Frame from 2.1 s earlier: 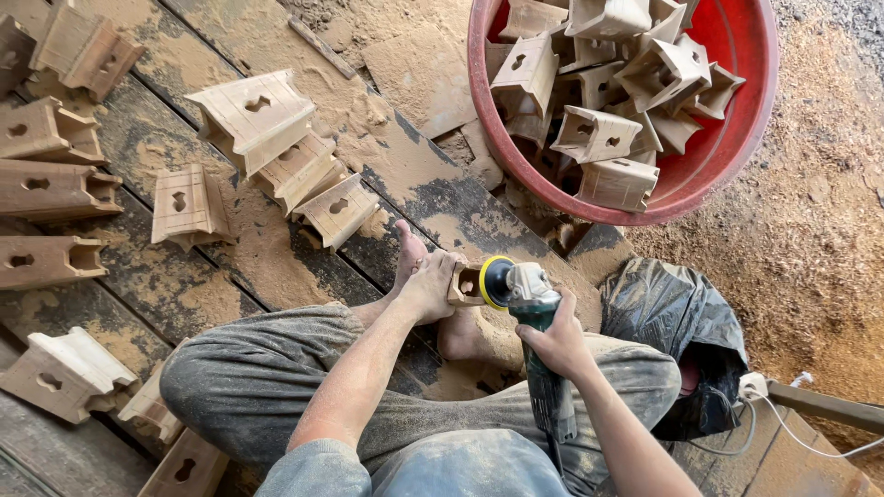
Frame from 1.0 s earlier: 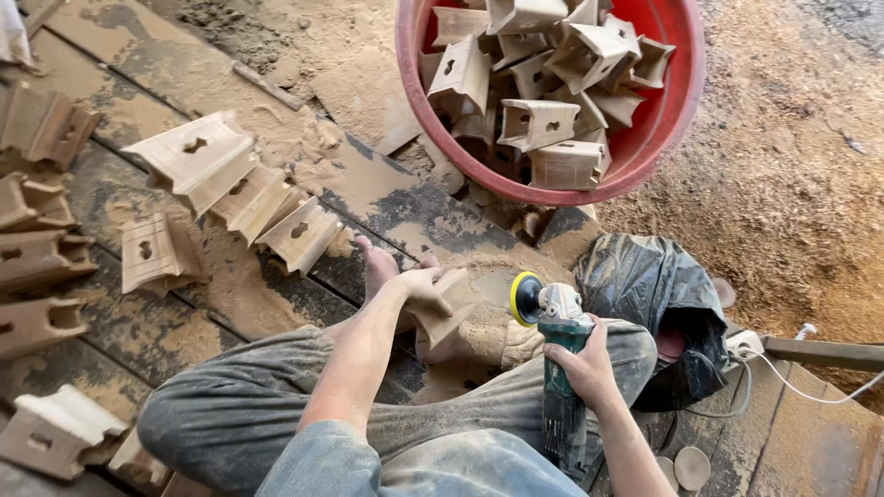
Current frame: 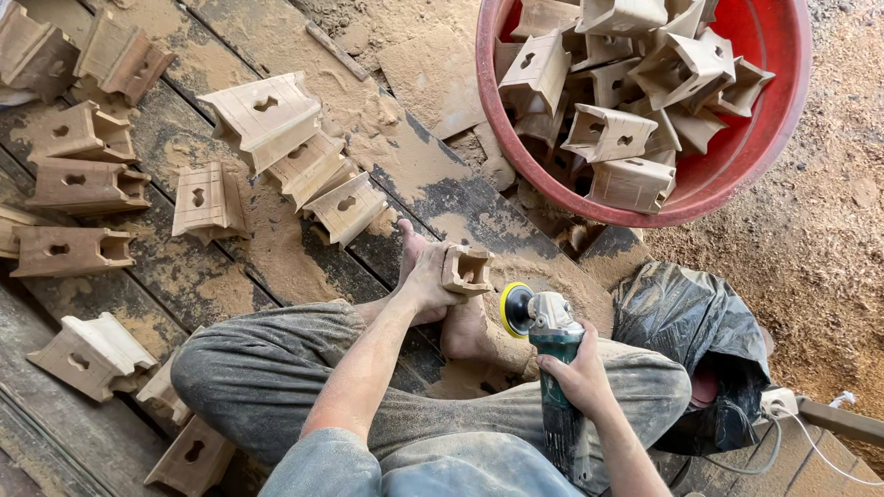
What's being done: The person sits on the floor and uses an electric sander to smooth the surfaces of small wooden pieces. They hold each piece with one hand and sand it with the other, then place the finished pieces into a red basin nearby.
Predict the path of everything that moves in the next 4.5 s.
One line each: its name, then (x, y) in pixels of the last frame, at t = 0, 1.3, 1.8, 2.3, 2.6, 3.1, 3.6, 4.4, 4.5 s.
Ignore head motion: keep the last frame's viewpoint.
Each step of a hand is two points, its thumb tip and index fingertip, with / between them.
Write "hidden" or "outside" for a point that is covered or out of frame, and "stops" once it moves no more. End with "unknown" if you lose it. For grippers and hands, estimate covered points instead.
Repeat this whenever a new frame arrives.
green electric sander with yellow disc: (555, 347) (528, 338) (529, 315) (547, 311) (531, 311) (586, 366) stops
hollow carved wooden piece: (463, 269) (465, 272) (460, 279) (465, 275) (461, 274) (472, 264) (454, 294) (402, 250) (379, 224)
left hand: (470, 299)/(460, 252) (468, 286)/(462, 251) (471, 305)/(465, 256) (468, 305)/(462, 248) (466, 305)/(462, 250) (451, 301)/(457, 224) (470, 262)/(459, 284) (368, 255)/(372, 244) (345, 234)/(344, 229)
right hand: (542, 359)/(575, 322) (514, 355)/(547, 314) (510, 326)/(550, 286) (522, 323)/(564, 292) (511, 319)/(552, 284) (567, 378)/(608, 347) stops

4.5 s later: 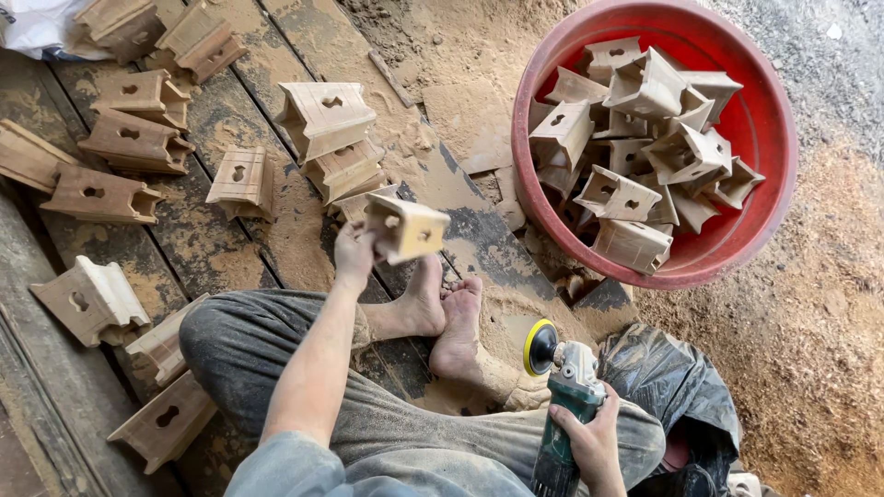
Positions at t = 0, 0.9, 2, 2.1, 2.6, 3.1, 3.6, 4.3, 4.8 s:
green electric sander with yellow disc: (572, 398) (566, 388) (565, 371) (565, 372) (577, 374) (581, 368) (589, 374) (584, 403) (573, 391)
hollow carved wooden piece: (405, 229) (376, 199) stops
hollow carved wooden piece: (166, 421) (166, 421) (166, 421) (166, 421) (171, 412) (171, 415) (190, 264) (452, 304) (454, 307)
left hand: (372, 231)/(372, 226) (358, 232)/(346, 240) (235, 299)/(203, 283) (149, 362)/(127, 352) (153, 446)/(147, 409) (159, 409)/(145, 417) (226, 286)/(215, 293) (442, 330)/(447, 325) (455, 294)/(481, 280)
right hand: (554, 407)/(595, 382) (548, 399)/(590, 371) (563, 392)/(559, 363) (562, 387)/(551, 357) (579, 389)/(558, 367) (579, 385)/(563, 364) (585, 385)/(575, 365) (571, 411)/(589, 406) (558, 399)/(583, 387)

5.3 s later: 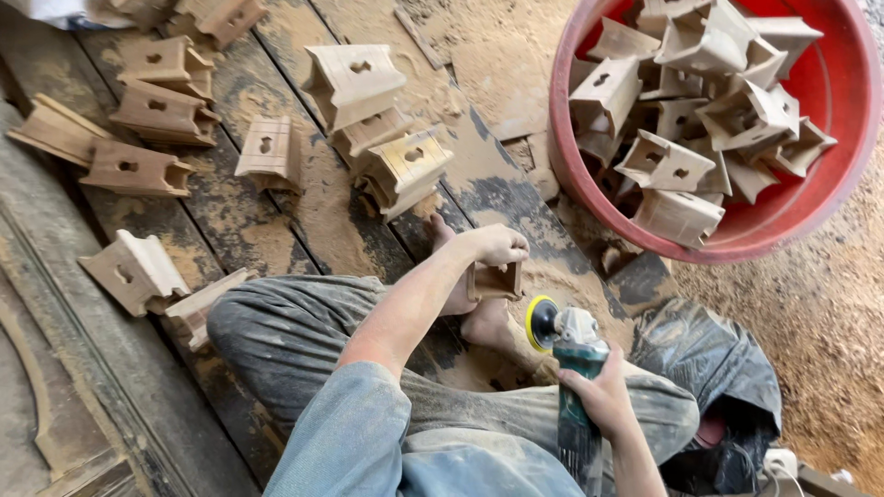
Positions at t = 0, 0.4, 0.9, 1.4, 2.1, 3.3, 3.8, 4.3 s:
green electric sander with yellow disc: (580, 362) (567, 354) (566, 357) (571, 355) (562, 357) stops
left hand: (526, 255)/(525, 260) (532, 257)/(531, 265) (543, 264)/(536, 271) (544, 263)/(540, 269) (544, 267)/(540, 275) (546, 273)/(542, 279) (543, 280)/(539, 283) (543, 283)/(538, 287)
right hand: (561, 372)/(598, 337) (549, 367)/(586, 330) (546, 364)/(588, 330) (545, 359)/(593, 330) (543, 366)/(584, 334) stops

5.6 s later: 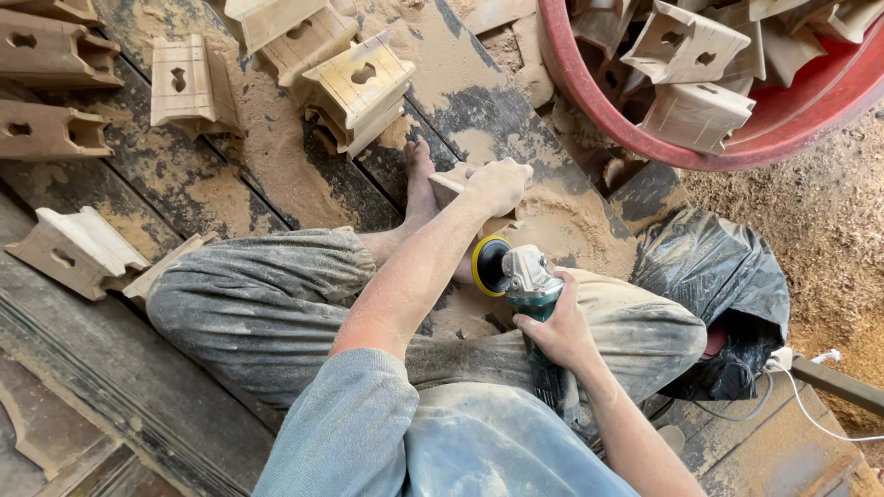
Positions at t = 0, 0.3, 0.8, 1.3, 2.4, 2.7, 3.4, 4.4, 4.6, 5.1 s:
green electric sander with yellow disc: (536, 302) (538, 299) (530, 302) (548, 302) (534, 299) (537, 300) (539, 300) (576, 318) (572, 319) (568, 313)
hollow carved wooden piece: (470, 197) (469, 195) (467, 195) (468, 198) (464, 197) (465, 196) (467, 195) (486, 171) (474, 185) (472, 206)
left hand: (526, 180)/(522, 189) (528, 179)/(522, 188) (523, 183)/(523, 189) (523, 181)/(522, 189) (522, 189)/(524, 196) (523, 189)/(525, 195) (531, 189)/(525, 193) (465, 178)/(479, 126) (452, 193)/(457, 162) (459, 199)/(445, 187)
right hand: (514, 314)/(553, 269) (517, 311)/(559, 270) (510, 314)/(550, 270) (526, 314)/(569, 275) (514, 314)/(552, 272) (517, 312)/(556, 272) (519, 313)/(558, 273) (557, 326)/(602, 294) (554, 326)/(599, 293) (550, 321)/(593, 285)

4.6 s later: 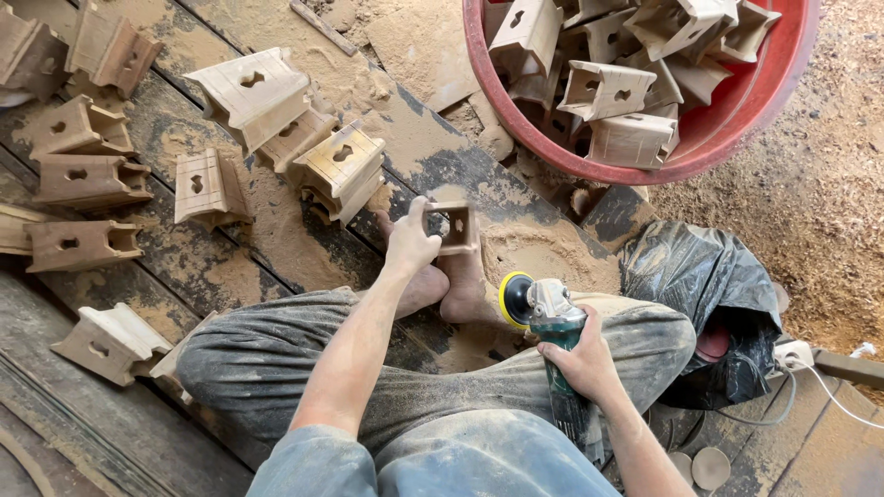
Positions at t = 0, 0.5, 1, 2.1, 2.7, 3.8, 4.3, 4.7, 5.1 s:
green electric sander with yellow disc: (557, 331) (552, 326) (548, 319) (554, 308) (538, 315) (548, 313) (542, 311) (542, 312) (557, 320)
hollow carved wooden piece: (449, 228) (449, 246) (463, 253) (461, 250) stops
left hand: (430, 237)/(431, 210) (437, 241)/(424, 233) (490, 226)/(485, 236) (499, 230)/(498, 240) (508, 235)/(504, 242) (509, 238)/(505, 246) (507, 242)/(503, 249) stops
right hand: (541, 340)/(578, 304) (535, 335)/(571, 298) (529, 332)/(565, 290) (536, 321)/(576, 286) (518, 326)/(549, 288) (529, 324)/(567, 288) (524, 321)/(561, 287) (525, 322)/(563, 289) (540, 329)/(580, 297)

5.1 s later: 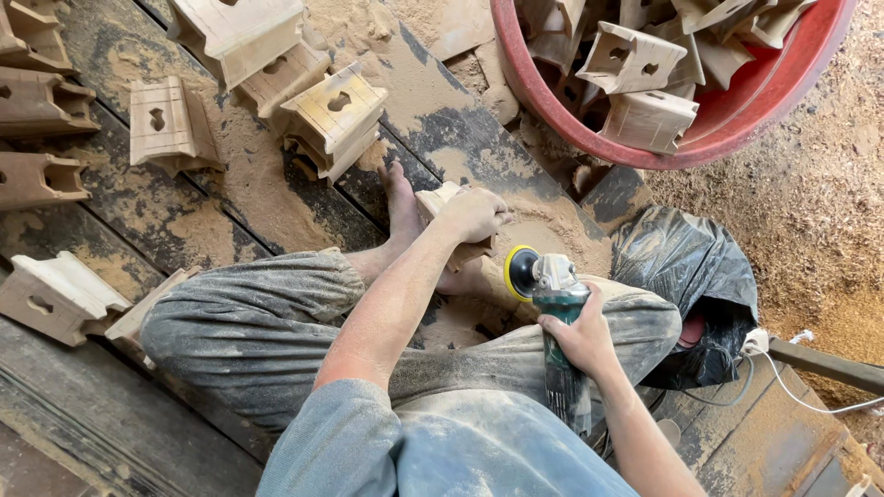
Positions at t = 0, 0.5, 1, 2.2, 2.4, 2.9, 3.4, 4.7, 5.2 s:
green electric sander with yellow disc: (559, 306) (540, 313) (524, 312) (534, 311) (532, 311) (528, 312) (524, 314) (587, 317) (579, 307)
left hand: (508, 215)/(501, 226) (506, 200)/(507, 212) (510, 200)/(511, 212) (514, 195)/(513, 208) (511, 196)/(511, 213) (514, 197)/(513, 213) (515, 206)/(516, 219) (462, 193)/(474, 181) (421, 199)/(425, 190)
right hand: (542, 315)/(583, 283) (519, 327)/(556, 282) (508, 328)/(539, 283) (516, 324)/(553, 283) (513, 323)/(553, 282) (510, 320)/(547, 280) (507, 327)/(541, 285) (567, 326)/(607, 298) (556, 324)/(586, 296)

